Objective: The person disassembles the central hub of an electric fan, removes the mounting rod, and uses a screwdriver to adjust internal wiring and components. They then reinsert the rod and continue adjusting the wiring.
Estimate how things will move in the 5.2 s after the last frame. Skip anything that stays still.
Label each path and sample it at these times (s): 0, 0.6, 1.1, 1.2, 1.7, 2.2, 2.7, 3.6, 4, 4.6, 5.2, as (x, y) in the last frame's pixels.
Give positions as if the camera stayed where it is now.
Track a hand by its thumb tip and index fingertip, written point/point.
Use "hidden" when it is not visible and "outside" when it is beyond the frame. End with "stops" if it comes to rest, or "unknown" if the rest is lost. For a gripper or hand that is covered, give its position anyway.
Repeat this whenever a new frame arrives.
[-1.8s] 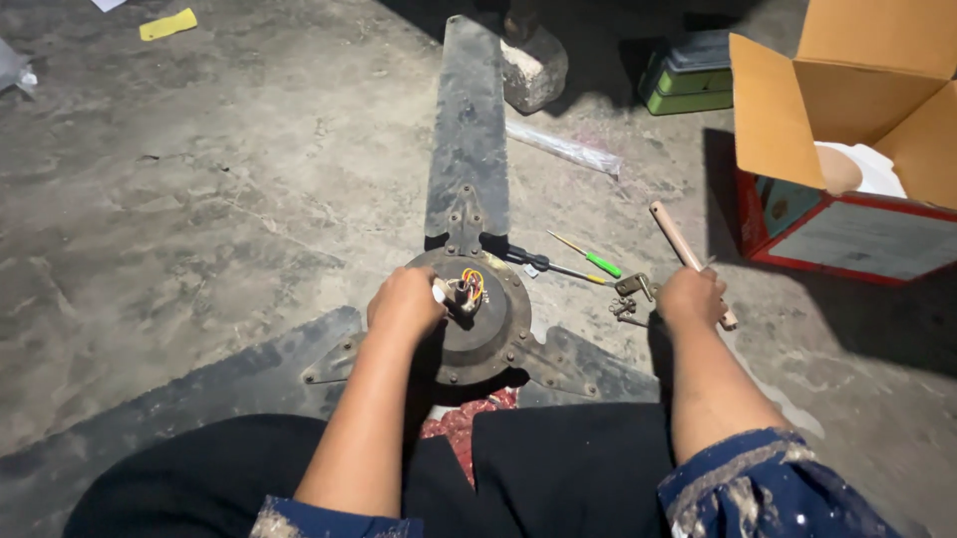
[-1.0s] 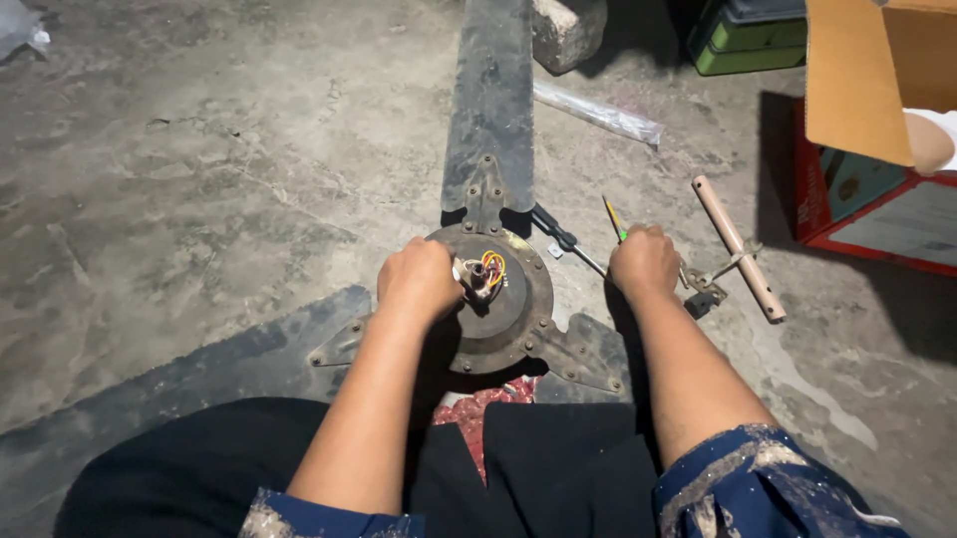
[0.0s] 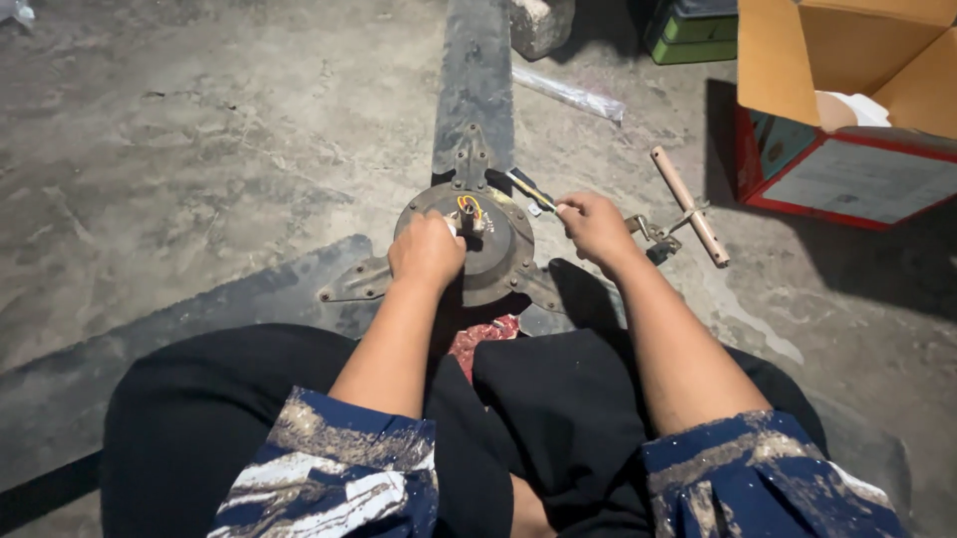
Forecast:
green-handled screwdriver with yellow shaft: (550, 205) (534, 225) (550, 232) (552, 229) (540, 234) (542, 232) (523, 240) stops
white cylindrical fan capacitor with wires: (450, 226) (450, 216) (450, 208) (450, 207) (449, 208) (472, 252) (497, 229) (476, 253) stops
left hand: (458, 240)/(437, 225) (492, 257)/(453, 195) (456, 248)/(448, 194) (457, 247)/(446, 193) (470, 260)/(447, 190) (468, 274)/(433, 194) (452, 241)/(459, 205) (463, 270)/(468, 209) stops
right hand: (561, 209)/(556, 212) (544, 239)/(545, 231) (558, 241)/(554, 236) (563, 236)/(559, 236) (545, 240)/(543, 237) (550, 239)/(546, 237) (531, 245)/(525, 246) (531, 248)/(526, 247) (532, 248)/(527, 238) stops

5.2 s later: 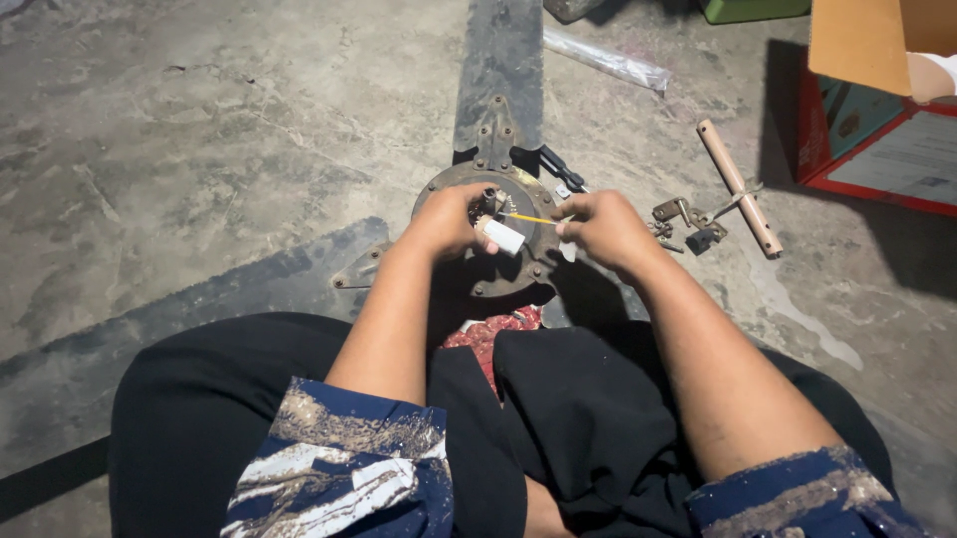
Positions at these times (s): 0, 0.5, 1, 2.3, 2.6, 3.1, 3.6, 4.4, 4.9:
green-handled screwdriver with yellow shaft: (553, 223) (550, 225) (545, 230) (545, 233) (545, 229) (544, 235) (542, 239) (539, 234) (549, 237)
right hand: (559, 232)/(552, 217) (567, 239)/(554, 225) (547, 236)/(549, 232) (550, 239)/(548, 237) (553, 235)/(550, 233) (538, 242)/(531, 245) (545, 244)/(536, 238) (558, 255)/(542, 228) (551, 250)/(556, 235)

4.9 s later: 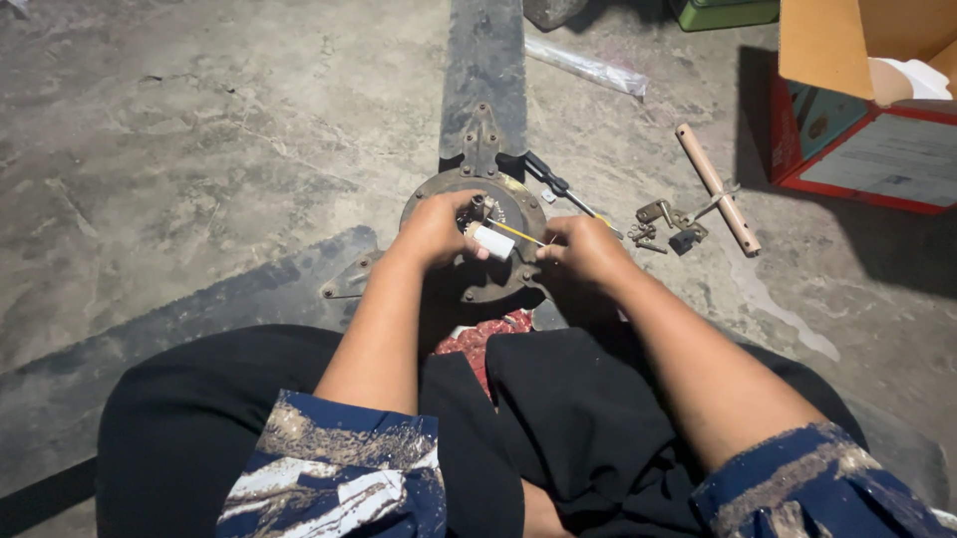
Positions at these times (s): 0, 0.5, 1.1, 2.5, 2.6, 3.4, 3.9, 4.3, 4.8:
right hand: (539, 254)/(544, 240) (554, 247)/(547, 224) (538, 243)/(541, 258) (540, 242)/(541, 246) (542, 245)/(546, 240) (544, 250)/(541, 250) (550, 245)/(549, 240) (553, 256)/(546, 264) (548, 254)/(557, 245)

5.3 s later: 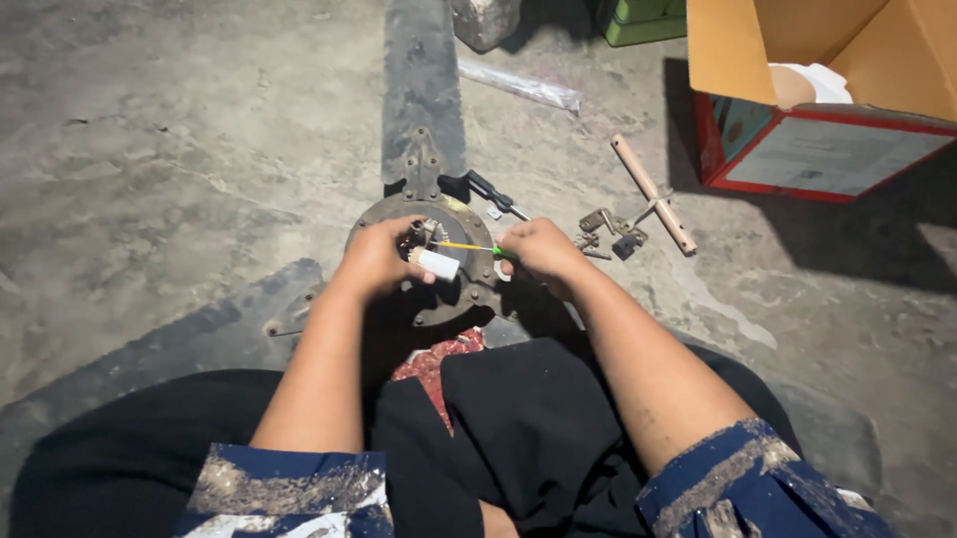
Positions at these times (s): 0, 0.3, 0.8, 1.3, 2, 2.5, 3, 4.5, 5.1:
right hand: (499, 241)/(502, 261) (498, 257)/(498, 244) (499, 255)/(499, 244) (500, 254)/(501, 247) (499, 248)/(499, 246) (484, 257)/(490, 283) (478, 243)/(491, 263) (492, 246)/(490, 237) (499, 243)/(499, 239)

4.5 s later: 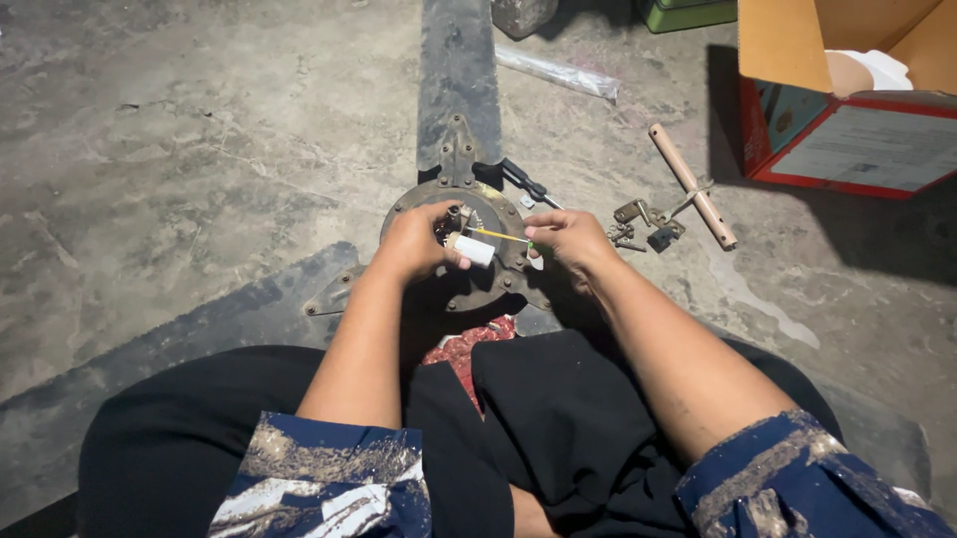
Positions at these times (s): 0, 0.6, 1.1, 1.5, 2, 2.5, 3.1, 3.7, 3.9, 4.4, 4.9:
right hand: (526, 232)/(524, 223) (533, 229)/(533, 226) (536, 229)/(544, 216) (534, 232)/(541, 219) (535, 221)/(538, 214) (546, 221)/(551, 255) (520, 249)/(533, 254) (529, 238)/(532, 231) (534, 240)/(527, 240) (529, 243)/(536, 221) (531, 250)/(534, 224)

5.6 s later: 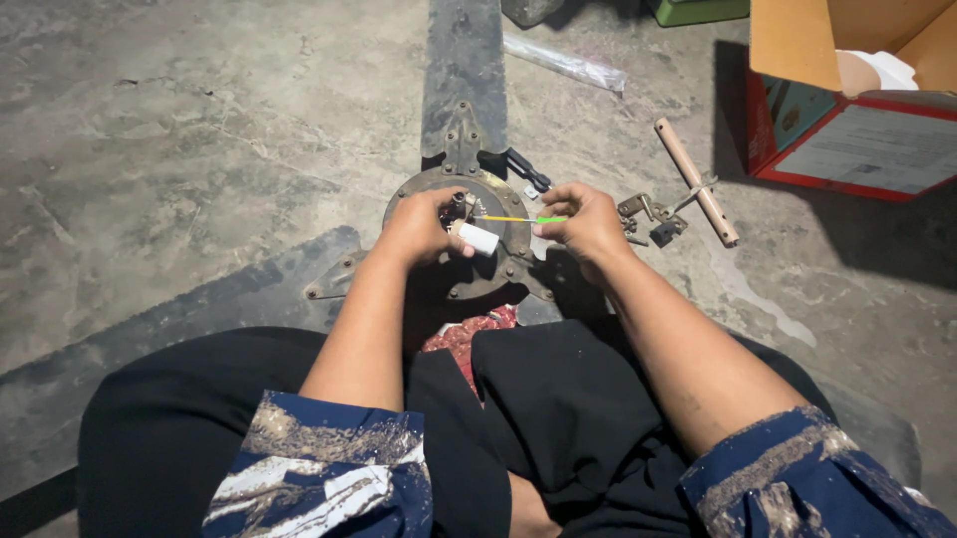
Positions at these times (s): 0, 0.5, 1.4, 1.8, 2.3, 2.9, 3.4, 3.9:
green-handled screwdriver with yellow shaft: (529, 220) (522, 237) (532, 229) (531, 230) (524, 238) (527, 221) (528, 223) (515, 232)
right hand: (537, 228)/(542, 202) (529, 244)/(528, 240) (541, 234)/(540, 235) (540, 233)/(538, 234) (533, 240)/(523, 244) (548, 236)/(531, 213) (536, 218)/(541, 228) (518, 241)/(521, 236)

